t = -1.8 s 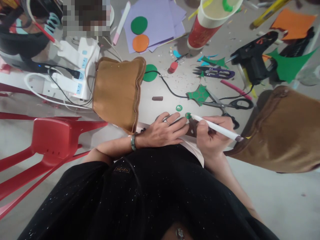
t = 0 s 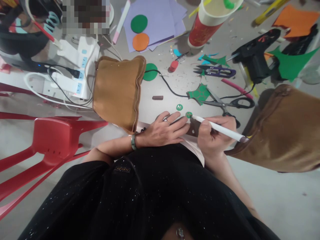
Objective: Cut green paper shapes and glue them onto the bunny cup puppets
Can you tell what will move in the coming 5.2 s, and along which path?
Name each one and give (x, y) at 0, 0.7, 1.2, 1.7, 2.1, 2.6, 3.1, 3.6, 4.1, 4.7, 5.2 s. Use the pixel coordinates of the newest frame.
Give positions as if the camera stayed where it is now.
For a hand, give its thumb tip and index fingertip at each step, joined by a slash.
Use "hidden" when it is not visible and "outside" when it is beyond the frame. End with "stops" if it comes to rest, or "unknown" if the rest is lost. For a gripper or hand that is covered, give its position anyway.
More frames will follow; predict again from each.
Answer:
white marker pen: (220, 129) (220, 129) (216, 128) (214, 128) (221, 127) (221, 125) (226, 130) (209, 128) (202, 144) (194, 149) (193, 175)
brown marker cap: (158, 98) (158, 98) (158, 98) (158, 98) (158, 98) (158, 97) (170, 111) (162, 116) (160, 156) hidden hidden
left hand: (183, 138)/(188, 124) (183, 139)/(188, 123) (182, 140)/(186, 123) (182, 139)/(186, 123) (178, 131)/(178, 119) (157, 96)/(154, 99) (172, 112)/(169, 108) (162, 118)/(161, 112) (173, 171)/(162, 143) (181, 144)/(178, 126) (188, 189)/(195, 155)
right hand: (201, 120)/(203, 120) (203, 121)/(205, 120) (201, 120)/(201, 121) (200, 120)/(199, 121) (207, 119)/(206, 119) (209, 119)/(211, 120) (224, 132)/(217, 126) (195, 133)/(198, 126) (190, 153)/(187, 137) (191, 158)/(178, 143) (186, 175)/(182, 171)

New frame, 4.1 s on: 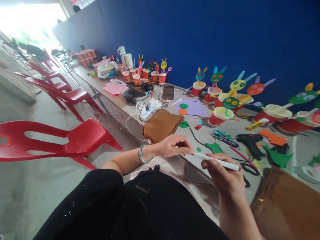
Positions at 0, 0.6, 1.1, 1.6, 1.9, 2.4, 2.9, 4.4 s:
white marker pen: (216, 161) (211, 171) (210, 186) (224, 206) (215, 190) (291, 171) (309, 182) (309, 182)
brown marker cap: (191, 153) hidden hidden hidden hidden (319, 183) outside outside
left hand: (200, 158)/(190, 153) (204, 156)/(201, 153) (206, 178)/(211, 173) (207, 205)/(247, 197) (212, 184)/(223, 163) (190, 154)/(195, 147) (194, 150)/(198, 147) (198, 149)/(199, 150)
right hand: (209, 159)/(207, 157) (208, 171)/(199, 164) (203, 185)/(199, 182) (212, 211)/(204, 206) (211, 189)/(207, 189) (268, 180)/(284, 175) (206, 165)/(206, 160) (205, 159)/(204, 160)

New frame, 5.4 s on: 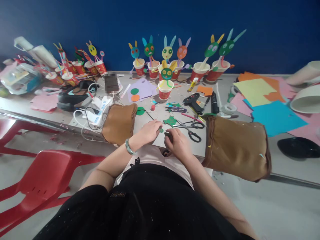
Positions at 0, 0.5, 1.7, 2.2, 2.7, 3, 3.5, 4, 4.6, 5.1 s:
small green paper circle: hidden hidden (170, 132) (169, 133) (169, 132) (168, 132) (172, 132) (175, 135) (177, 130) (171, 134)
left hand: (158, 130)/(162, 129) (157, 132)/(157, 117) (168, 132)/(165, 128) (168, 134)/(165, 135) (166, 132)/(163, 134) (166, 133)/(163, 135) (155, 132)/(157, 129) (159, 129)/(161, 131) stops
right hand: (166, 136)/(165, 132) (167, 136)/(165, 134) (166, 132)/(170, 130) (167, 132)/(170, 130) (168, 133)/(170, 129) (167, 133)/(170, 129) (170, 133)/(176, 130) (173, 136)/(179, 133) (176, 130)/(181, 128) (174, 134)/(176, 130)

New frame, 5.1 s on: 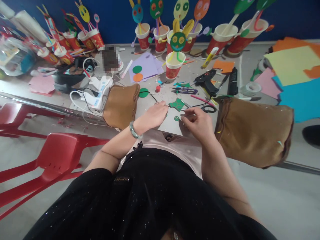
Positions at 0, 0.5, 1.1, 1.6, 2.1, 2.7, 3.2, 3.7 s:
black hot glue gun: (206, 81) (206, 81) (206, 81) (206, 81) (206, 81) (205, 80) (206, 76) (268, 12)
left hand: (164, 113)/(165, 114) (163, 115)/(166, 114) (162, 114)/(169, 107) (164, 111)/(170, 108) (162, 114)/(165, 111) (164, 112)/(164, 112) (163, 114)/(163, 115) (164, 118)/(166, 114)
right hand: (181, 118)/(183, 114) (175, 119)/(174, 115) (169, 116)/(167, 111) (169, 120)/(167, 114) (184, 112)/(184, 107) (210, 84)/(217, 82) (205, 82)/(214, 76) (237, 32)/(262, 31)

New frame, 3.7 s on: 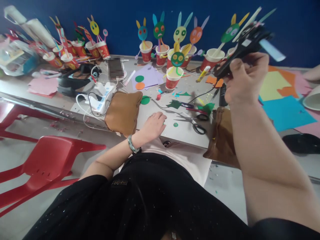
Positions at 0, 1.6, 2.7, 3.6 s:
small green paper circle: hidden (161, 127) (167, 126) (176, 129)
black hot glue gun: (247, 45) (244, 127) hidden (202, 124)
short white stick: (247, 24) (234, 105) hidden (190, 106)
left hand: (163, 124)/(165, 120) (164, 143)/(160, 126) (167, 126)/(164, 132) (184, 112)/(180, 105)
right hand: (225, 56)/(244, 58) (222, 132)/(220, 128) unknown

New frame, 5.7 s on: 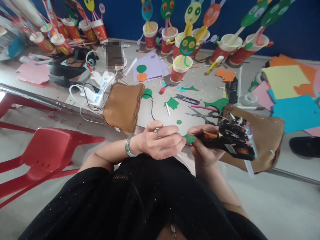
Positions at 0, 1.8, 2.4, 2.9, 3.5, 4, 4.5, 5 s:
small green paper circle: (190, 139) (173, 109) (173, 109) (173, 109) (173, 109) (173, 109) (173, 109) hidden
left hand: (179, 142)/(182, 146) (169, 109)/(166, 112) (171, 110)/(168, 113) (171, 110)/(168, 113) (170, 111)/(167, 113) (170, 111)/(167, 113) (170, 111)/(168, 113) (163, 103)/(160, 106)

